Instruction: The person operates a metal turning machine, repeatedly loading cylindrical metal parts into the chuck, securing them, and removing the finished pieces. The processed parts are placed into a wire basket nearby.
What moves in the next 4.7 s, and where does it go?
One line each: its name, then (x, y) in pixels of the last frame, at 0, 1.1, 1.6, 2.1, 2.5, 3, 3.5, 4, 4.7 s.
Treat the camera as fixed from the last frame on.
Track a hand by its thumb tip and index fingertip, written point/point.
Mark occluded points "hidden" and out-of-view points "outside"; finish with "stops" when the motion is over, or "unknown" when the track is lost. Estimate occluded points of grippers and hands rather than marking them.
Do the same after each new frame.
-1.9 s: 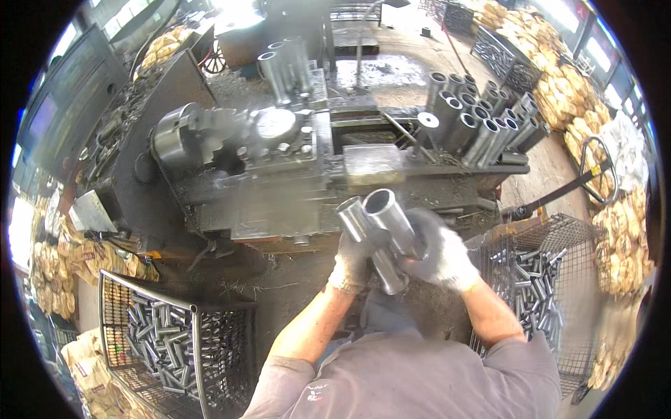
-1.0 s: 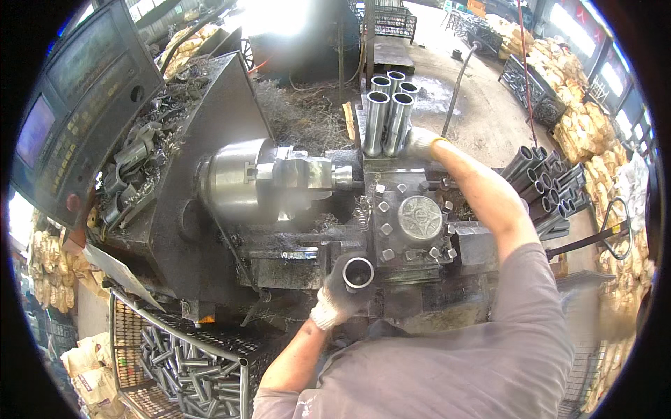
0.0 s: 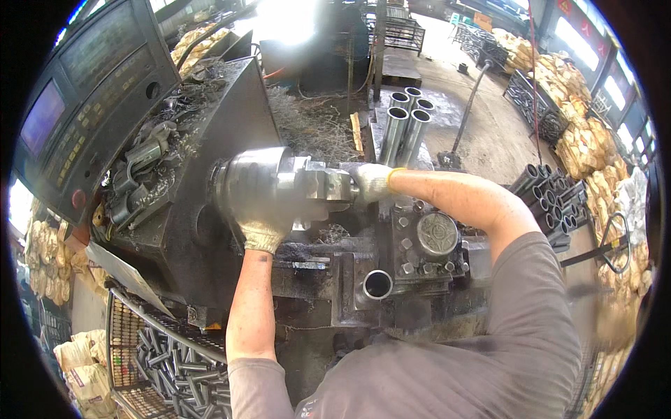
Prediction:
flared steel tube: (373, 288) (373, 288) (373, 288) (323, 283) (308, 304) (371, 170) (347, 192) (335, 185) (357, 187)
flared steel tube: (349, 185) (340, 326) (411, 325) (431, 316) stops
steel half sleeve: hidden (335, 326) (324, 334) (300, 295) (301, 308) hidden hidden hidden hidden
steel half sleeve: hidden (351, 317) (348, 309) (348, 308) (338, 286) (375, 165) hidden hidden hidden
left hand: (284, 194)/(267, 162) (345, 310)/(343, 298) (310, 312)/(320, 306) (300, 276)/(304, 263) (263, 282)/(298, 266) (311, 282)/(317, 273) (205, 338)/(217, 334) (195, 330)/(207, 338) (127, 181)/(104, 154)
right hand: (361, 205)/(353, 181) (348, 345)/(347, 330) (391, 334)/(390, 312) (357, 334)/(357, 320) (335, 313)/(347, 297) (412, 178)/(401, 153) (367, 214)/(359, 191) (351, 201)/(345, 176) (502, 286)/(504, 269)

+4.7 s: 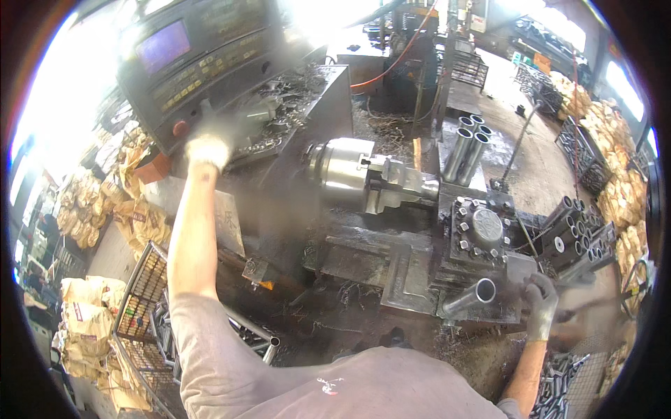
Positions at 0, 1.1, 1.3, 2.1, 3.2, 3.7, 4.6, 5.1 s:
flared steel tube: (469, 297) (408, 344) (317, 418) outside hidden hidden hidden hidden
left hand: (230, 130)/(211, 102) outside outside outside outside unknown
right hand: (530, 289)/(533, 275) (402, 344)/(401, 337) outside/(325, 406) outside unknown

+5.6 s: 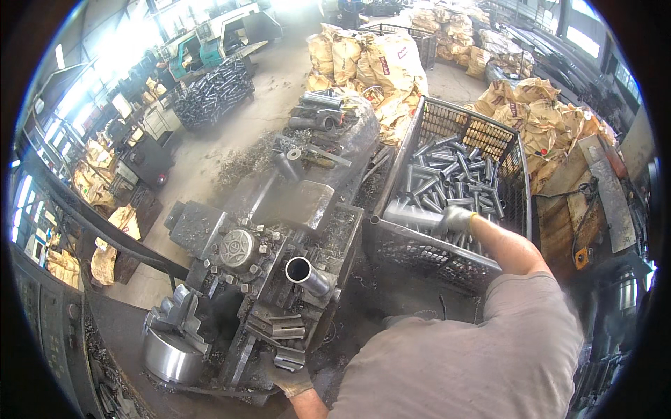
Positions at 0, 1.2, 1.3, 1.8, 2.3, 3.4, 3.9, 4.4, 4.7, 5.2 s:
flared steel tube: (309, 278) (246, 366) (220, 345) (199, 276) (203, 283) (193, 292) (193, 292) hidden hidden hidden
steel half sleeve: (289, 359) (249, 373) hidden hidden hidden hidden hidden hidden hidden hidden
steel half sleeve: (287, 327) (245, 349) (228, 343) (199, 269) hidden hidden hidden hidden hidden hidden
left hand: (260, 353)/(271, 338) (228, 377)/(226, 356) (208, 375)/(205, 344) (281, 400)/(279, 394) outside (116, 367)/(92, 364) (234, 377)/(225, 378) (552, 305)/(546, 305) (562, 240)/(556, 233) (520, 340)/(515, 340)
right hand: (431, 236)/(435, 235) (264, 362)/(260, 344) (250, 366)/(238, 339) (212, 253)/(199, 251) (220, 278)/(207, 272) (305, 322)/(288, 320) (332, 349)/(318, 351) (417, 418)/outside (472, 409)/(470, 412) outside

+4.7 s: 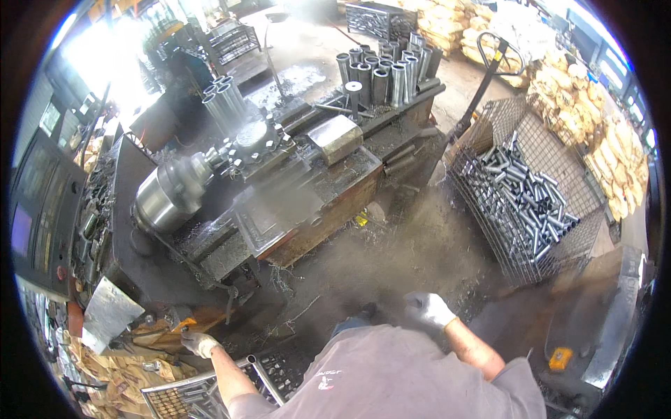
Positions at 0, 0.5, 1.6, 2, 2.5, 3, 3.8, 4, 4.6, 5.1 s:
flared steel tube: hidden hidden (517, 214) (518, 200) (413, 243) (331, 313) (242, 215) (239, 200) stops
flared steel tube: hidden hidden hidden hidden (518, 234) (476, 152) (245, 102) stops
left hand: (185, 334)/(185, 339) (291, 285)/(294, 285) (513, 222)/(513, 217) (518, 207)/(516, 201) (416, 255)/(402, 251) (334, 312)/(324, 318) (271, 223)/(253, 223) (243, 232)/(232, 222) (172, 186)/(154, 174) (167, 194)/(152, 177)
right hand: (408, 310)/(408, 299) (436, 286)/(434, 279) (505, 260)/(505, 263) (524, 223)/(522, 224) (515, 232)/(519, 233) (476, 159)/(476, 140) (238, 100)/(242, 90) (249, 116)/(252, 111) (202, 135)/(199, 125) (223, 180)/(224, 174)

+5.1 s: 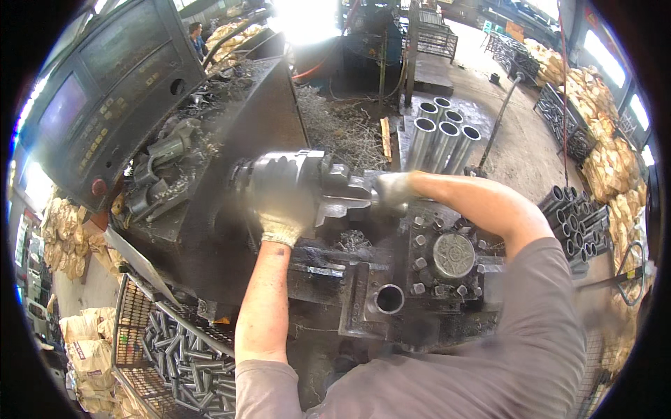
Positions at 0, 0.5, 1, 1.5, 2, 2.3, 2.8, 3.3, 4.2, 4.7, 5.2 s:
flared steel tube: (367, 191) (389, 251) (360, 340) (441, 332) (440, 335) (440, 335) (440, 335) (440, 335) (440, 335) (440, 335) (336, 404)
flared steel tube: (385, 302) (385, 302) (385, 302) (387, 288) (308, 314) (363, 317) (403, 193) (393, 199) (382, 195) stops
steel half sleeve: hidden hidden (347, 336) (323, 326) (298, 314) hidden hidden hidden hidden hidden hidden
steel half sleeve: hidden (422, 227) (394, 285) (371, 326) (358, 315) (365, 298) (405, 190) hidden hidden hidden hidden
left hand: (305, 191)/(300, 159) (331, 245)/(313, 204) (339, 318)/(347, 307) (394, 292)/(382, 261) (271, 281)/(309, 277) (314, 289)/(356, 274) (319, 285)/(321, 280) (201, 322)/(218, 325) (141, 164)/(120, 139) (314, 365)/(312, 362) outside
right hand: (376, 222)/(379, 207) (414, 276)/(437, 236) (360, 362)/(366, 339) (418, 326)/(429, 312) (357, 320)/(364, 311) (340, 330)/(363, 311) (427, 199)/(420, 183) (412, 219)/(408, 206) (513, 313)/(518, 295) (459, 342)/(467, 318) (340, 385)/(341, 386)

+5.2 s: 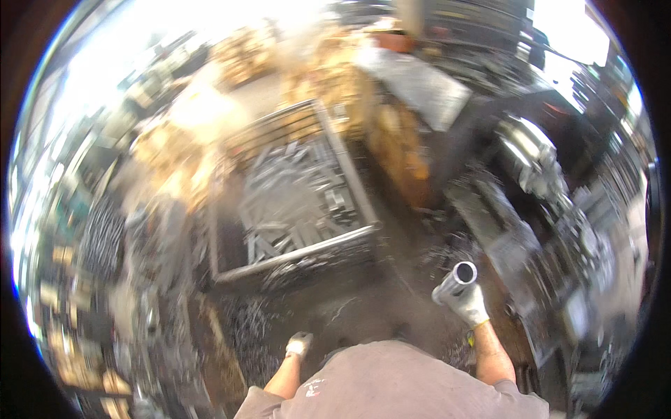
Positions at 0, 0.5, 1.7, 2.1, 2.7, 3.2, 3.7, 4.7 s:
flared steel tube: (454, 284) (221, 349) (151, 354) stops
flared steel tube: hidden (141, 392) (141, 392) (141, 392) (141, 395) (87, 342) (156, 413) hidden
steel half sleeve: hidden hidden hidden hidden hidden (102, 336) (176, 401) (205, 416)
steel half sleeve: hidden hidden hidden hidden hidden hidden (168, 395) (203, 406)
left hand: (312, 335)/(309, 336) outside (278, 414)/(280, 412) outside outside outside (159, 401)/(160, 396) outside/(192, 400)
right hand: (449, 285)/(448, 287) (239, 359)/(237, 348) (162, 375)/(165, 380) (123, 343)/(123, 339) (159, 390)/(158, 386) (108, 341)/(98, 328) (164, 391)/(180, 395) (186, 294)/(171, 276)

